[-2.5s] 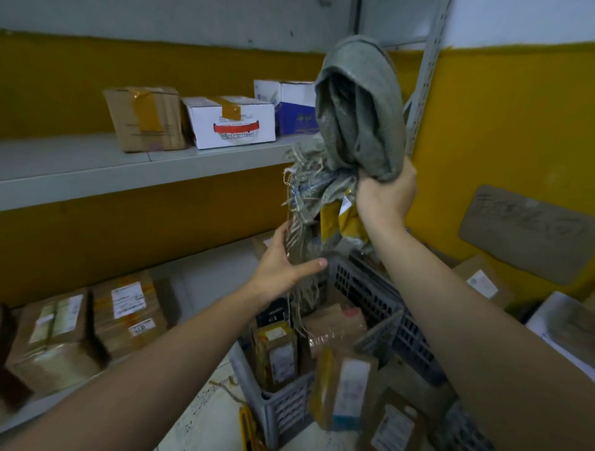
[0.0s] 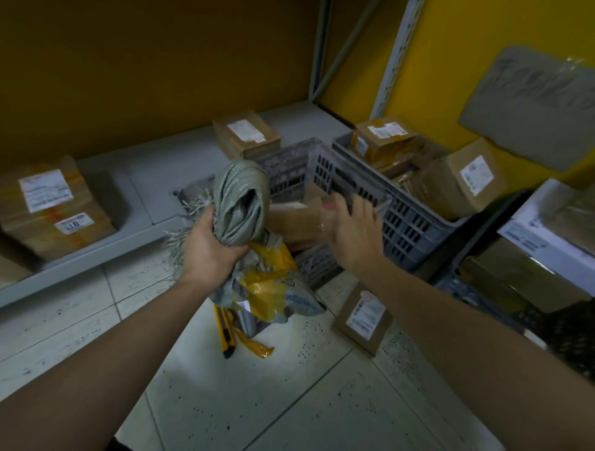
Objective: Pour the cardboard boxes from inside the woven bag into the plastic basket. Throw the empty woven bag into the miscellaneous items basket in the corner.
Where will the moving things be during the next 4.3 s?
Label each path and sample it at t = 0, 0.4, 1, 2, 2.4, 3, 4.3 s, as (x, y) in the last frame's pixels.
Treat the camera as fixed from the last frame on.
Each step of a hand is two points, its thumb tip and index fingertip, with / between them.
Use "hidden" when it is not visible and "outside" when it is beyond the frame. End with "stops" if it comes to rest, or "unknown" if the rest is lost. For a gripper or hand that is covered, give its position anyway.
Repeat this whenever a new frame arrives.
grey-green woven bag: (244, 237) (284, 243) (287, 240) (210, 151) outside outside hidden
flat cardboard box with white label: (364, 317) (364, 317) (382, 273) (329, 254) (272, 234) hidden hidden
left hand: (250, 241)/(234, 209) (294, 241)/(281, 214) (292, 243)/(275, 217) (227, 125)/(202, 98) outside outside unknown

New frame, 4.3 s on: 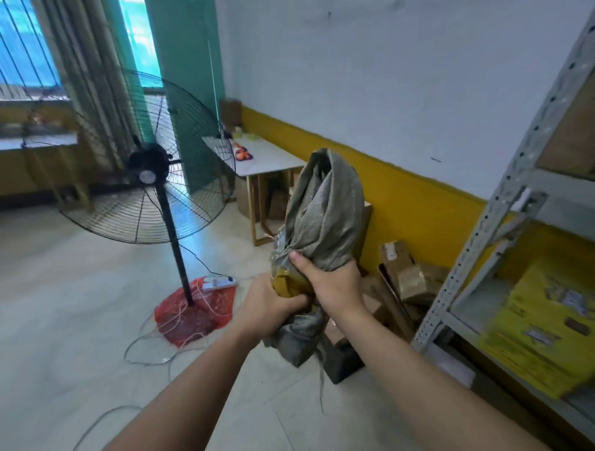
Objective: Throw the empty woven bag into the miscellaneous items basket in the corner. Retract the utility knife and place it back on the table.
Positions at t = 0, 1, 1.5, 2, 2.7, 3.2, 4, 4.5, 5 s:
grey-green woven bag: (314, 251) (267, 153) (259, 154) (282, 216) (282, 308) (284, 309) (281, 293) (281, 293) hidden
left hand: (306, 300)/(303, 284) (254, 191)/(253, 184) (260, 162)/(269, 164) (279, 216)/(286, 227) (281, 312)/(278, 316) (279, 308)/(272, 308) (294, 220)/(303, 209) (305, 163)/(316, 159) (340, 162)/(358, 158)
right hand: (290, 253)/(314, 242) (278, 144)/(304, 131) (263, 181)/(272, 174) (280, 238)/(287, 229) (281, 322)/(283, 316) (286, 326)/(289, 314) (304, 222)/(320, 212) (305, 170)/(327, 163) (333, 174)/(364, 163)

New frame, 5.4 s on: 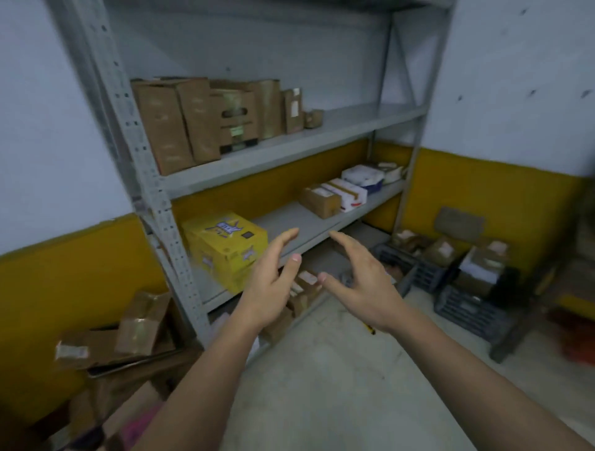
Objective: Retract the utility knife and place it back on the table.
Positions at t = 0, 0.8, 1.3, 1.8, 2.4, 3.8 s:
left hand: (298, 252)/(298, 231) (458, 198)/(458, 188) (447, 172)/(442, 167) (413, 185)/(411, 180) (375, 277)/(375, 274) (359, 318)/(359, 312)
right hand: (318, 269)/(330, 229) (473, 213)/(478, 192) (454, 188)/(457, 174) (425, 194)/(423, 185) (383, 286)/(381, 279) (369, 325)/(368, 320)

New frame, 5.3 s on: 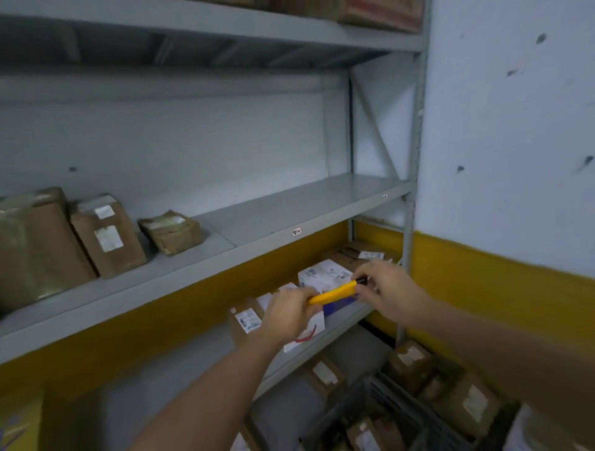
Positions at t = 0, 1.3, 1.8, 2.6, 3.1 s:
yellow utility knife: (337, 293) (488, 273) outside outside outside
left hand: (323, 304)/(321, 304) (452, 277)/(453, 263) outside outside outside
right hand: (356, 286)/(352, 281) (514, 275)/(513, 280) outside outside outside

